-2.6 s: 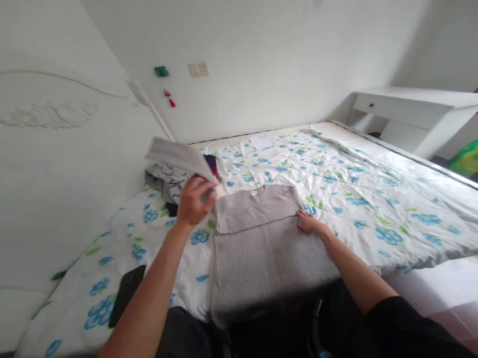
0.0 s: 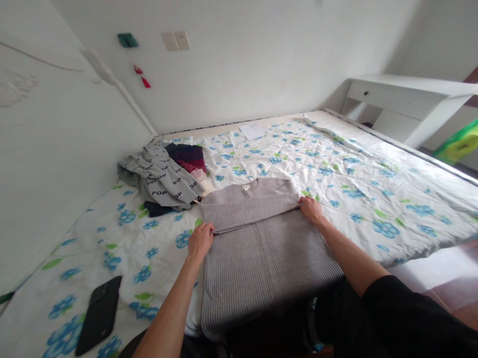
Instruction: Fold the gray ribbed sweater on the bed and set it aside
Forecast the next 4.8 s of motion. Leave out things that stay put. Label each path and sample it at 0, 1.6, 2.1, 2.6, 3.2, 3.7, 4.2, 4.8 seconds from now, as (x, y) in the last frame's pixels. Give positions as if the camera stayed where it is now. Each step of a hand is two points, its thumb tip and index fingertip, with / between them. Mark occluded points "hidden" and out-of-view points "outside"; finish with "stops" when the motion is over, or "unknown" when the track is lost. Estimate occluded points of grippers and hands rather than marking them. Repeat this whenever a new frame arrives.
left hand: (210, 233)/(214, 233) (206, 230)/(206, 230) (216, 231)/(211, 231) (212, 230)/(207, 230) (210, 236)/(205, 229) (205, 233)/(204, 233) (205, 223)/(205, 225) (213, 211)/(212, 209)
right hand: (303, 205)/(297, 203) (300, 205)/(302, 206) (297, 204)/(299, 209) (298, 204)/(299, 206) (298, 208)/(295, 199) (302, 205)/(297, 203) (298, 198)/(296, 200) (286, 199)/(287, 195)

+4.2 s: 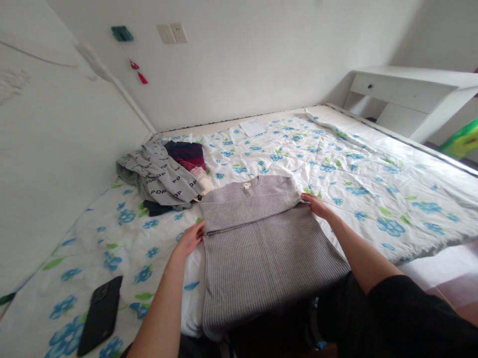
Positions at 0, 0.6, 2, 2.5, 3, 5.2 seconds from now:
gray ribbed sweater: (262, 245) (256, 234) (267, 305) (265, 349) hidden (259, 247)
left hand: (205, 222)/(205, 224) (213, 210)/(212, 207) (208, 266)/(203, 265) (205, 276)/(199, 270) (155, 227)/(160, 223) (208, 219)/(207, 215)
right hand: (300, 196)/(298, 198) (287, 196)/(288, 193) (311, 236)/(315, 234) (315, 245)/(317, 242) (336, 194)/(334, 195) (302, 195)/(302, 201)

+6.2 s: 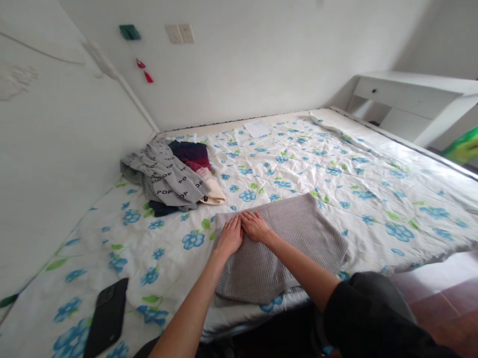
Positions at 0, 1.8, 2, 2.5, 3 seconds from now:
left hand: (241, 229)/(243, 218) (286, 329)/(293, 330) (244, 230)/(250, 224) (238, 229)/(239, 218) (237, 228)/(232, 217)
right hand: (241, 225)/(237, 215) (301, 207)/(300, 200) (301, 207)/(300, 200) (239, 226)/(236, 217) (294, 212)/(294, 202)

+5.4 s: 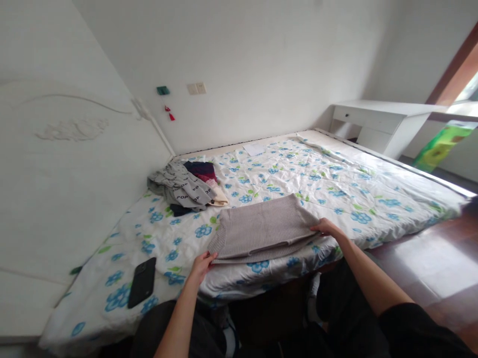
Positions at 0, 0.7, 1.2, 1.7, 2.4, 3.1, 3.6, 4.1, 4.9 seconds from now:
left hand: (224, 254)/(217, 253) (221, 261)/(215, 256) (219, 247)/(211, 250) (224, 237)/(220, 237) (219, 237)/(217, 229) (252, 236)/(250, 223) (246, 228)/(237, 214) stops
right hand: (307, 229)/(313, 227) (313, 238)/(320, 236) (313, 228)/(318, 231) (308, 219)/(310, 219) (311, 220)/(312, 217) (273, 233)/(268, 222) (266, 230)/(264, 222) (241, 221)/(239, 213) (290, 202)/(291, 199)

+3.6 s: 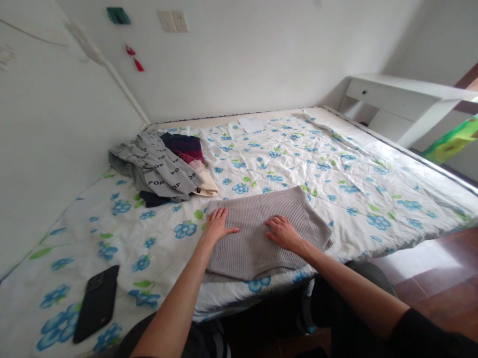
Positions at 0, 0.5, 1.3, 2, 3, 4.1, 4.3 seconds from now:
right hand: (266, 233)/(263, 222) (234, 219)/(232, 209) (294, 197)/(294, 192) (298, 191)/(301, 192) (273, 205)/(274, 195) (299, 195)/(302, 198) (300, 199)/(305, 204)

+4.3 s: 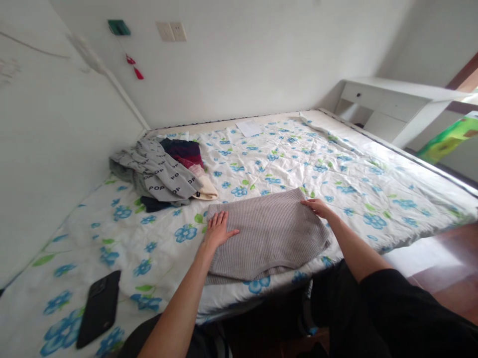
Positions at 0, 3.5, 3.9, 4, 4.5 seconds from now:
gray ribbed sweater: (265, 234) (394, 203) stops
left hand: (237, 230)/(227, 213) (362, 272)/(348, 259) (249, 262)/(243, 263) (236, 262)/(229, 269) (210, 239)/(211, 240)

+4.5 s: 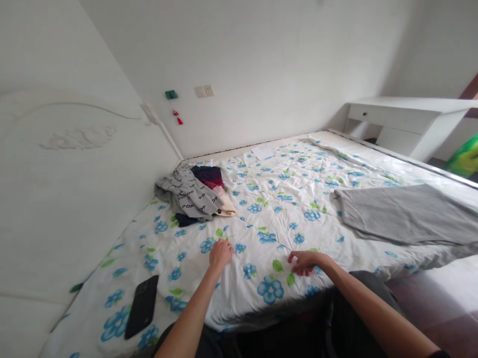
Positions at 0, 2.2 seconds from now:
gray POP-print garment: (187, 193) (266, 278)
left hand: (231, 248)/(231, 249) (224, 248)/(221, 240)
right hand: (290, 277)/(289, 265) (281, 253)/(285, 259)

